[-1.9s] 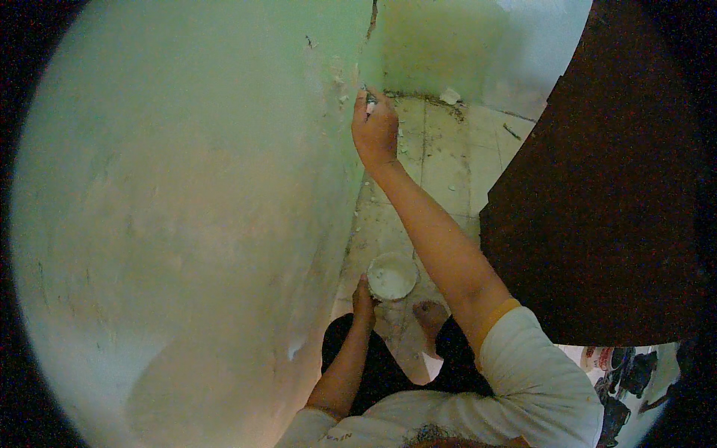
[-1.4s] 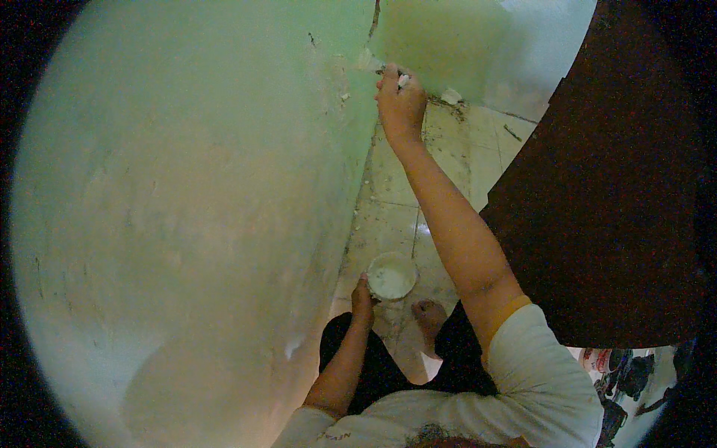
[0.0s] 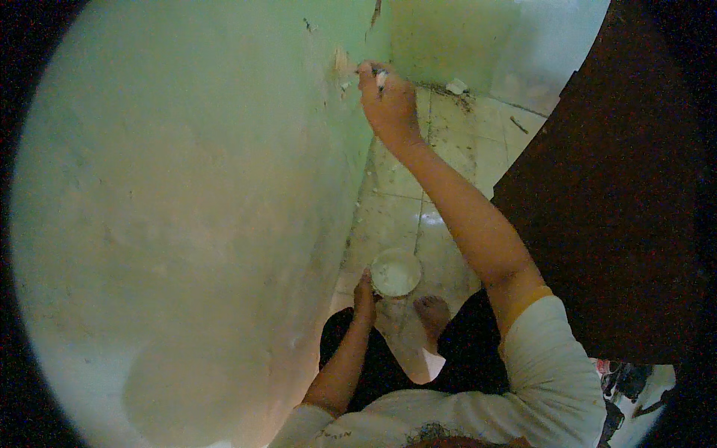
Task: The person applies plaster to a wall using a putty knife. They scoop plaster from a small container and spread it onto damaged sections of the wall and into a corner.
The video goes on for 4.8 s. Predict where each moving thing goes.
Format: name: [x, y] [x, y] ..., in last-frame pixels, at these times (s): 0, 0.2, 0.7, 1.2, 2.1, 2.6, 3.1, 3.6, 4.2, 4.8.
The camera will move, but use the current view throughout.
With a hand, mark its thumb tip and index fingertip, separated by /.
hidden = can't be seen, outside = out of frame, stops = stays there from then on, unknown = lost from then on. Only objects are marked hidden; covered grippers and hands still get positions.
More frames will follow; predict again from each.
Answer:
putty knife with dark handle: [358, 69] [390, 59] [374, 51] [382, 60] [388, 95] [396, 77] [394, 55] [364, 46] [391, 60] [392, 60]
right hand: [364, 68]/[364, 73] [402, 51]/[402, 70] [390, 35]/[384, 52] [400, 44]/[392, 59] [392, 93]/[392, 100] [405, 65]/[405, 78] [418, 42]/[407, 53] [364, 31]/[372, 42] [393, 49]/[397, 58] [396, 46]/[398, 55]

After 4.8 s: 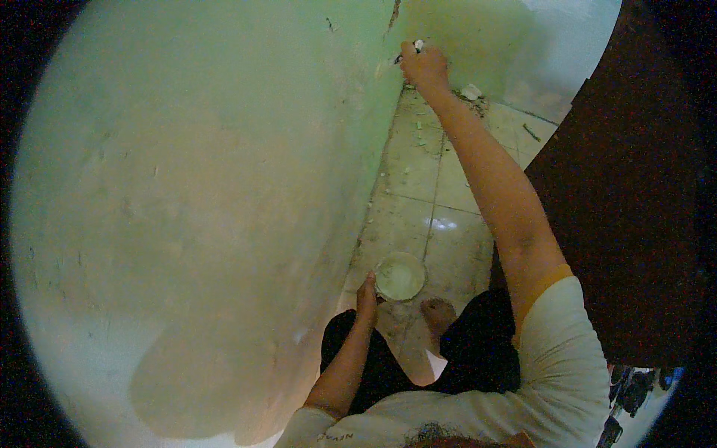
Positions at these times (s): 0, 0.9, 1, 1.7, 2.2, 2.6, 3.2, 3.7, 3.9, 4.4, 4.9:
putty knife with dark handle: [399, 58] [328, 38] [330, 43] outside [412, 37] [401, 91] [402, 62] [388, 35] [414, 47] [434, 81] [443, 270]
small round plaster container: [400, 277] [403, 278] [402, 278] [402, 275] [400, 273] [400, 274] [398, 276] [397, 276] [400, 276] [401, 242] [404, 220]
left hand: [368, 273]/[380, 274] [370, 275]/[384, 276] [369, 274]/[382, 275] [370, 272]/[381, 273] [369, 269]/[382, 271] [368, 269]/[380, 270] [365, 274]/[378, 274] [364, 274]/[376, 273] [368, 273]/[380, 272] [365, 245]/[380, 242] [363, 222]/[382, 218]
right hand: [402, 45]/[405, 54] [323, 51]/[333, 40] [319, 65]/[326, 53] outside [438, 34]/[426, 42] [412, 78]/[409, 95] [416, 46]/[412, 62] [415, 13]/[408, 31] [430, 30]/[426, 44] [472, 68]/[456, 76] [471, 300]/[456, 278]

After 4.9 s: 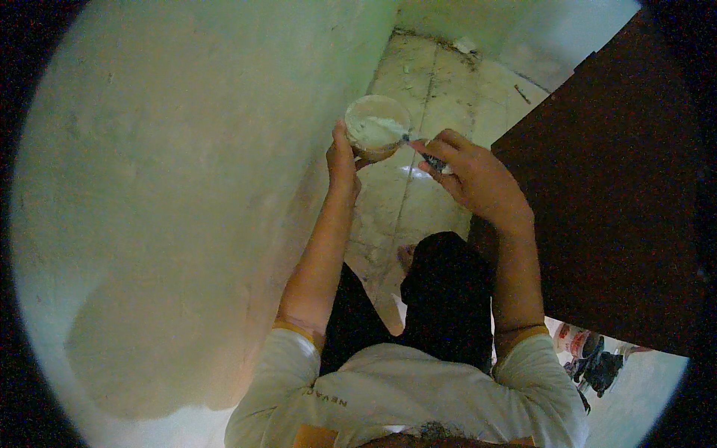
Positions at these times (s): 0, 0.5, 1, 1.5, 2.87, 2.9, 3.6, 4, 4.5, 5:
putty knife with dark handle: [408, 140] [486, 259] [412, 8] outside outside outside outside [367, 1] [368, 24] [365, 35]
small round plaster container: [376, 125] [392, 158] [377, 150] [381, 183] [379, 184] [380, 183] [381, 187] [384, 185] stops
left hand: [339, 123]/[356, 127] [348, 151]/[367, 160] [341, 143]/[355, 150] [354, 180]/[364, 185] [353, 180]/[361, 186] [353, 180]/[362, 186] [355, 181]/[363, 188] [358, 180]/[367, 186] stops
right hand: [435, 170]/[420, 147] [518, 297]/[511, 265] outside/[424, 10] outside outside outside outside outside [370, 24]/[375, 23] [368, 40]/[373, 36]

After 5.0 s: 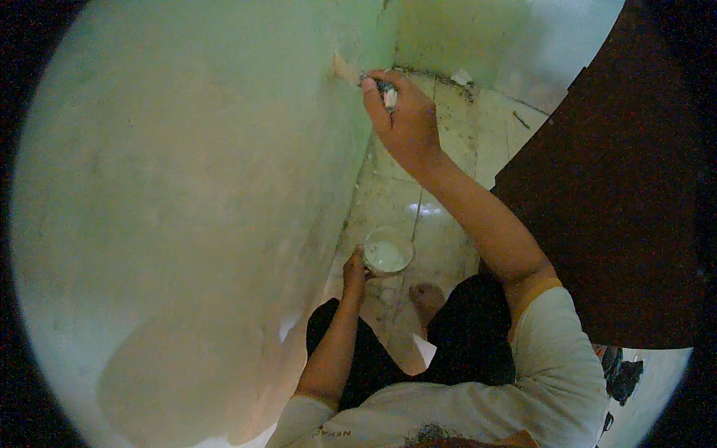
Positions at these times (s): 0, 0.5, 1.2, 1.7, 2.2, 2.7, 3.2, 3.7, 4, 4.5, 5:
putty knife with dark handle: [362, 80] [356, 73] [348, 113] [354, 95] [373, 93] [378, 92] [408, 50] [408, 48] [405, 97] [370, 122] [427, 159]
small round plaster container: [388, 251] [388, 252] [386, 254] [386, 256] [388, 253] [384, 253] [388, 302] [402, 292] [386, 297] [378, 303] [379, 292]
left hand: [358, 247]/[368, 249] [359, 246]/[367, 249] [357, 249]/[367, 252] [356, 251]/[367, 255] [358, 250]/[368, 253] [352, 250]/[364, 252] [343, 300]/[360, 289] [359, 283]/[375, 279] [342, 290]/[358, 286] [336, 296]/[352, 292] [346, 281]/[366, 275]
right hand: [366, 88]/[373, 80] [361, 78]/[368, 71] [356, 121]/[359, 109] [366, 100]/[369, 91] [379, 92]/[382, 94] [383, 91]/[385, 92] [417, 43]/[421, 50] [412, 48]/[414, 51] [410, 98]/[411, 99] [371, 132]/[374, 127] [442, 160]/[435, 164]

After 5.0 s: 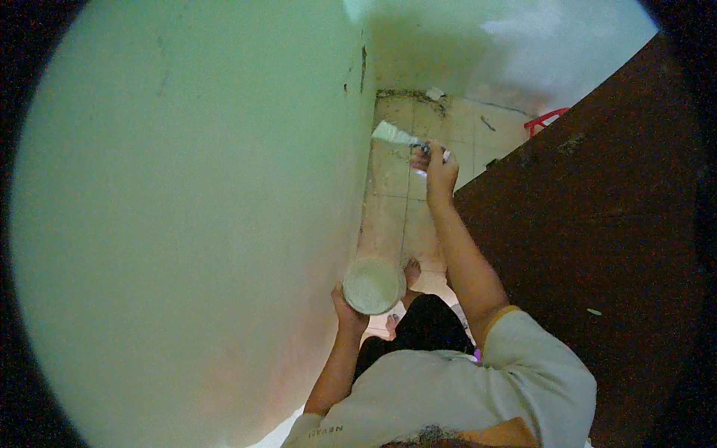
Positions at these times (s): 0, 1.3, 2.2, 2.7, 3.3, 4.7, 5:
putty knife with dark handle: [416, 142] [452, 28] [399, 27] [395, 21] [403, 20] [389, 12] [406, 16]
small round plaster container: [373, 286] [398, 92] [401, 91] [406, 93] stops
left hand: [339, 280]/[360, 268] [371, 79]/[390, 83] [372, 84]/[385, 86] [378, 93]/[391, 92] [386, 97]/[395, 96] [390, 95]/[394, 91] [387, 98]/[389, 93]
right hand: [433, 143]/[426, 147] [468, 33]/[460, 36] [408, 27]/[408, 29] [405, 23]/[406, 25] [410, 20]/[412, 24] [398, 12]/[396, 10] [413, 17]/[410, 16]

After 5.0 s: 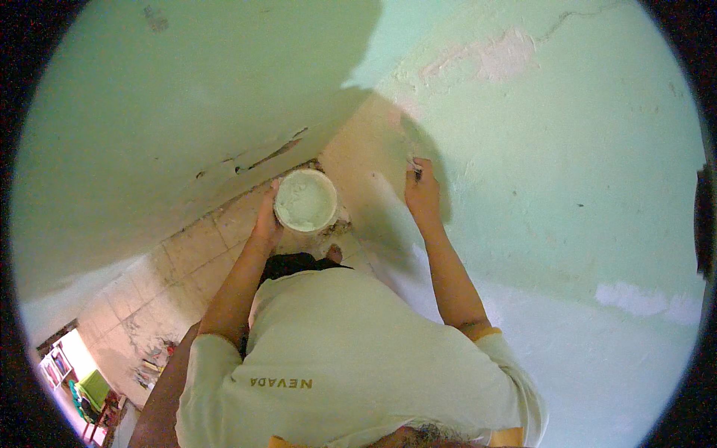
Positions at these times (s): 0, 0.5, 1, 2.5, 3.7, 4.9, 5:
putty knife with dark handle: [411, 158] [418, 163] [404, 166] [451, 136] [473, 99] [510, 89] [506, 88]
right hand: [411, 167]/[416, 164] [420, 168]/[425, 165] [406, 176]/[413, 173] [452, 149]/[457, 147] [478, 117]/[481, 118] [519, 111]/[519, 106] [515, 110]/[515, 102]

